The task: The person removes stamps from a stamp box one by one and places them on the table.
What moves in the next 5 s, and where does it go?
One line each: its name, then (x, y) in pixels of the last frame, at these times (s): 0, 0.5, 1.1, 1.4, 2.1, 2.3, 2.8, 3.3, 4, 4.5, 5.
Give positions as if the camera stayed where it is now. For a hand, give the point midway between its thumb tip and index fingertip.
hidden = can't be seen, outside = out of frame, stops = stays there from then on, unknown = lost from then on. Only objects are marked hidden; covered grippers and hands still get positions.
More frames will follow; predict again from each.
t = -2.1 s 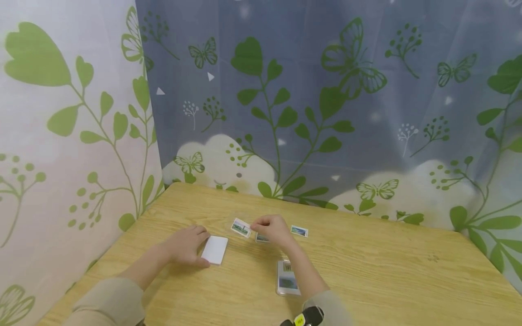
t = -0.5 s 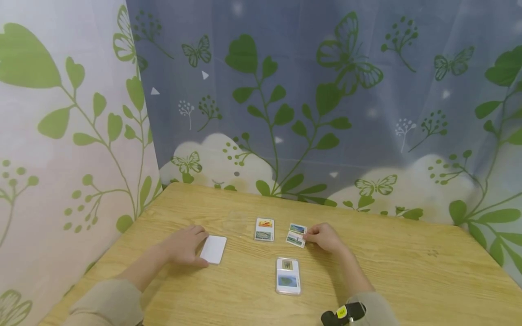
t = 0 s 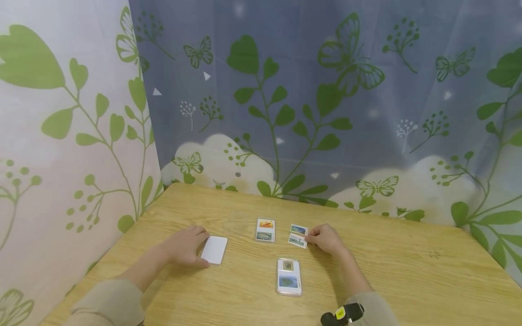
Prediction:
clear plastic box lid: (238, 224) (238, 224) (238, 224) (238, 224) (238, 224) (238, 224) (238, 224) (237, 225) (237, 225) (231, 227) (219, 233)
left hand: (213, 244) (212, 244) (213, 245) (212, 245) (212, 245) (212, 245) (212, 245) (212, 245) (213, 245) (212, 239) (213, 233)
right hand: (305, 236) (305, 236) (299, 228) (291, 221) (264, 217) (257, 218) (240, 221) (238, 221) (237, 222) (233, 222) (229, 233)

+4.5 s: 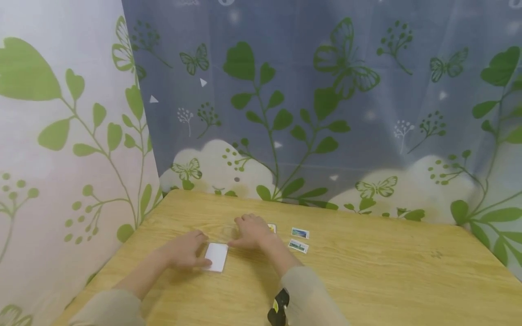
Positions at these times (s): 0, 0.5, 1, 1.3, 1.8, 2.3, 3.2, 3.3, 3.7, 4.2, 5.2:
clear plastic box lid: (231, 232) (219, 238) (215, 252) (215, 254) stops
right hand: (234, 228) (229, 238) (225, 243) (222, 245) (221, 250) stops

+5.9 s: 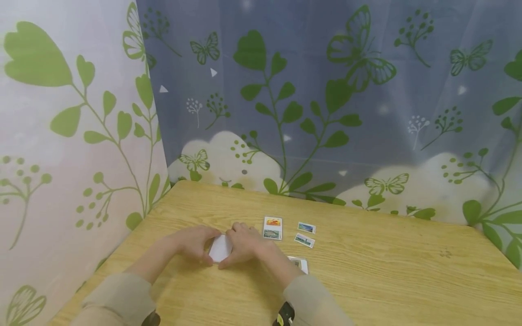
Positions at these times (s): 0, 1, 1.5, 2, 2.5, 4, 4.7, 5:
left hand: (220, 243) (219, 244) (218, 243) (220, 244) (220, 244) (240, 235) (264, 243) (276, 256)
right hand: (226, 246) (228, 247) (227, 246) (227, 243) (227, 244) (264, 214) (295, 225) (303, 234)

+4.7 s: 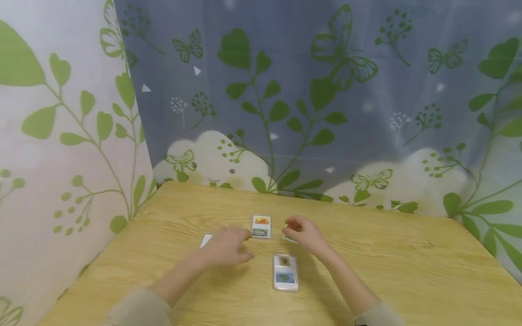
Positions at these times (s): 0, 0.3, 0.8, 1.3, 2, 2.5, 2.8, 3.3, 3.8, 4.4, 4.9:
left hand: (253, 242) (265, 255) (275, 263) (279, 267) stops
right hand: (283, 223) (291, 232) (293, 249) (285, 264) (284, 269) stops

